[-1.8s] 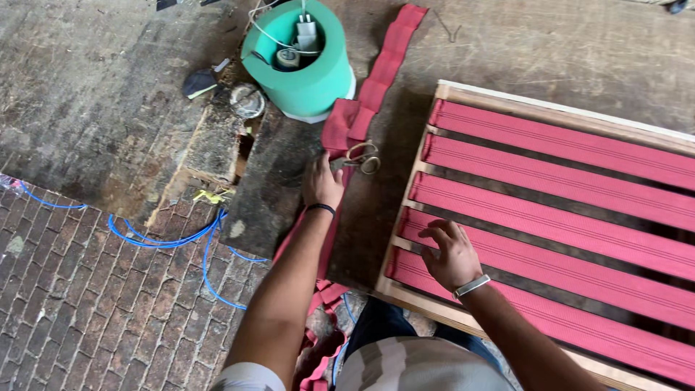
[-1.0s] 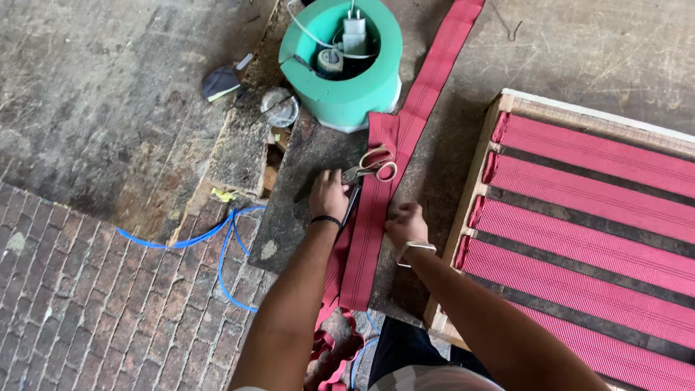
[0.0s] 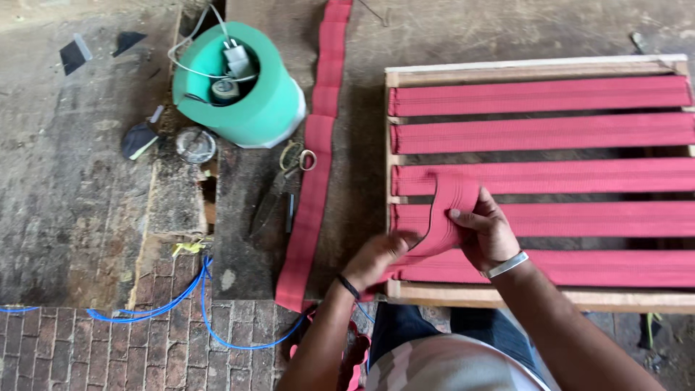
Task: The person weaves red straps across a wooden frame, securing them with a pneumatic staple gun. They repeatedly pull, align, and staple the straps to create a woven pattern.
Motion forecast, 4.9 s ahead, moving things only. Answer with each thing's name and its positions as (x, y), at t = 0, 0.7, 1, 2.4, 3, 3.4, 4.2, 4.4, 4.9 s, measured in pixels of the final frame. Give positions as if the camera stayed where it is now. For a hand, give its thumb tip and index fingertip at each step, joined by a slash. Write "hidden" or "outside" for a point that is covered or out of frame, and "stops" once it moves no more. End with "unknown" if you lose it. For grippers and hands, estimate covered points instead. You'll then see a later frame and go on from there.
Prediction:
red webbing strap: (440, 223) (686, 326) outside outside (624, 230) (631, 212) (583, 245) (598, 236) (632, 223)
left hand: (400, 240)/(411, 239) (637, 381)/(616, 356) (626, 350)/(607, 332) (656, 198)/(642, 192) (562, 184)/(570, 188) (619, 118)/(612, 123) (572, 114)/(561, 114) (593, 101)/(582, 104) (615, 70)/(614, 66)
right hand: (454, 211)/(456, 186) outside/(680, 269) outside (647, 248)/(674, 212) (619, 235)/(628, 207) (645, 218)/(654, 180) (622, 138)/(635, 123) (629, 135)/(641, 115) (623, 328)/(611, 331)

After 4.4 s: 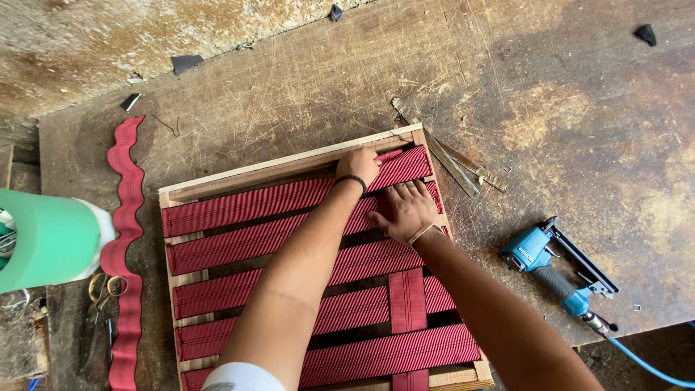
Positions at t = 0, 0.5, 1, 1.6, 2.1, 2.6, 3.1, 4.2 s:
blue pneumatic staple gun: (556, 269) (556, 269) (556, 269) (556, 269) (556, 269) (556, 269) (556, 269) (423, 145)
red webbing strap: (407, 295) (383, 300) (380, 312) (418, 302) (422, 300) (431, 294) (432, 301) (436, 302)
left hand: (376, 160)/(373, 162) (368, 138)/(367, 134) (373, 148)/(371, 137) (375, 139)/(368, 138) (377, 136)/(374, 135) (384, 146)/(382, 137) (376, 141)/(378, 139) (386, 141)/(383, 139)
right hand: (372, 212)/(387, 184) outside outside outside (415, 178)/(419, 163) (395, 146)/(392, 136) (452, 174)/(460, 163) (411, 157)/(417, 160)

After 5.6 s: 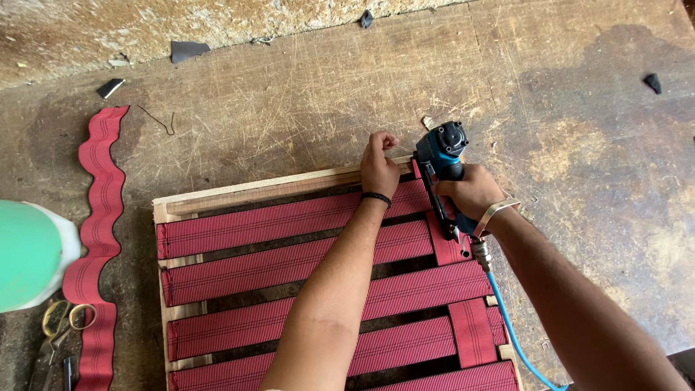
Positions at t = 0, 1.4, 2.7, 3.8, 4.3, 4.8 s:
blue pneumatic staple gun: (446, 174) (437, 183) (430, 217) stops
red webbing strap: (91, 261) (91, 261) (204, 383) outside outside outside
left hand: (383, 156)/(392, 139) (379, 276)/(353, 241) outside outside outside/(373, 390) (394, 387)/(393, 379)
right hand: (439, 192)/(443, 195) (427, 211)/(441, 172) outside outside outside outside

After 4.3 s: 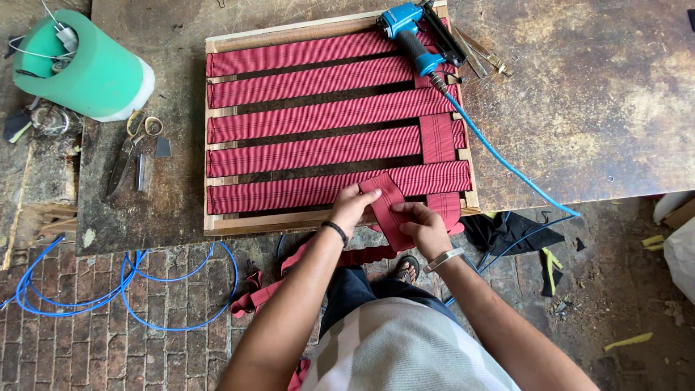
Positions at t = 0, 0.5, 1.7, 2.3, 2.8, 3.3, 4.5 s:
blue pneumatic staple gun: (419, 41) (419, 41) (419, 41) (419, 41) (419, 41) outside outside
red webbing strap: (391, 212) (406, 217) (401, 170) (408, 201) (406, 164) (391, 101) (391, 105)
left hand: (373, 188)/(375, 186) (393, 188)/(394, 187) (394, 95)/(392, 100) (377, 94)/(383, 97) (378, 72)/(380, 73) (374, 15)/(374, 20) (380, 33)/(381, 33)
right hand: (404, 226)/(396, 208) (407, 217)/(408, 196) (403, 147)/(414, 132) (371, 114)/(393, 96) (406, 77)/(410, 64) (425, 31)/(439, 7) (427, 24)/outside

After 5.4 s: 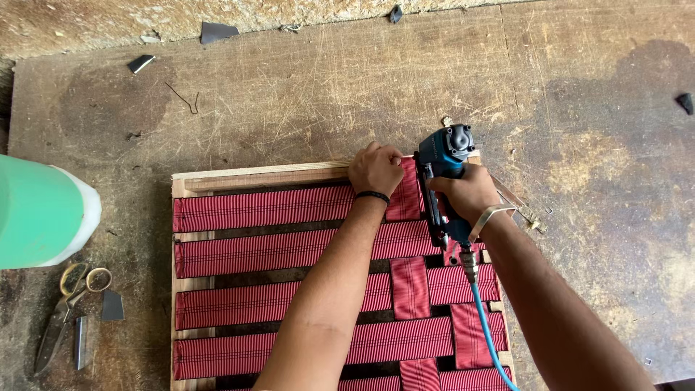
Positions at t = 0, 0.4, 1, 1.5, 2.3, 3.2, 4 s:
blue pneumatic staple gun: (447, 179) (442, 178) (426, 180) (424, 185) (447, 183) (483, 266) (578, 366)
red webbing strap: (409, 287) (410, 288) (428, 306) stops
left hand: (394, 164)/(398, 162) (397, 162)/(394, 162) (371, 164)/(379, 148) (355, 171)/(358, 149) (355, 173)/(360, 152) (450, 294)/(438, 233) (546, 366)/(547, 363)
right hand: (432, 187)/(438, 191) (429, 185)/(436, 193) (415, 186)/(422, 193) (413, 189)/(422, 201) (430, 189)/(435, 196) (496, 279)/(464, 244) (591, 373)/(563, 337)

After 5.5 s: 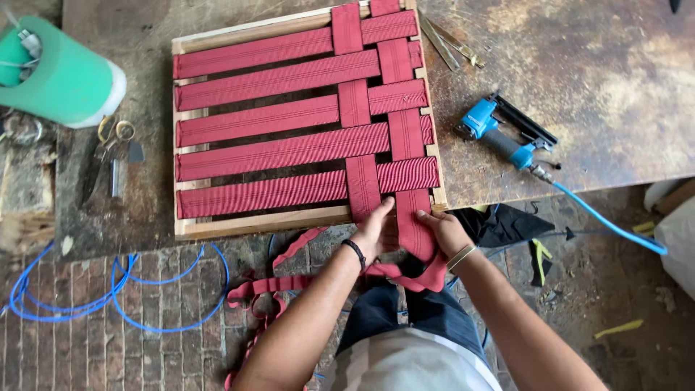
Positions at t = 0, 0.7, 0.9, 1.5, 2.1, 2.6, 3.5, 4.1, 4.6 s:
red webbing strap: (406, 139) (402, 142) (408, 129) (403, 119) (398, 116) (398, 105) (403, 121) (402, 108) (402, 108)
left hand: (390, 197)/(408, 208) (406, 178)/(430, 190) (418, 182)/(424, 187) (417, 190)/(418, 194) (414, 249)/(419, 262) (405, 203)/(408, 204) (395, 204)/(404, 199) (417, 184)/(421, 196) (413, 189)/(418, 207)
right hand: (421, 214)/(415, 218) (420, 258)/(414, 268) (421, 263)/(424, 276) (419, 205)/(420, 148) (425, 197)/(409, 139) (417, 209)/(451, 187) (405, 204)/(402, 204) (426, 234)/(433, 222) (424, 193)/(413, 133)

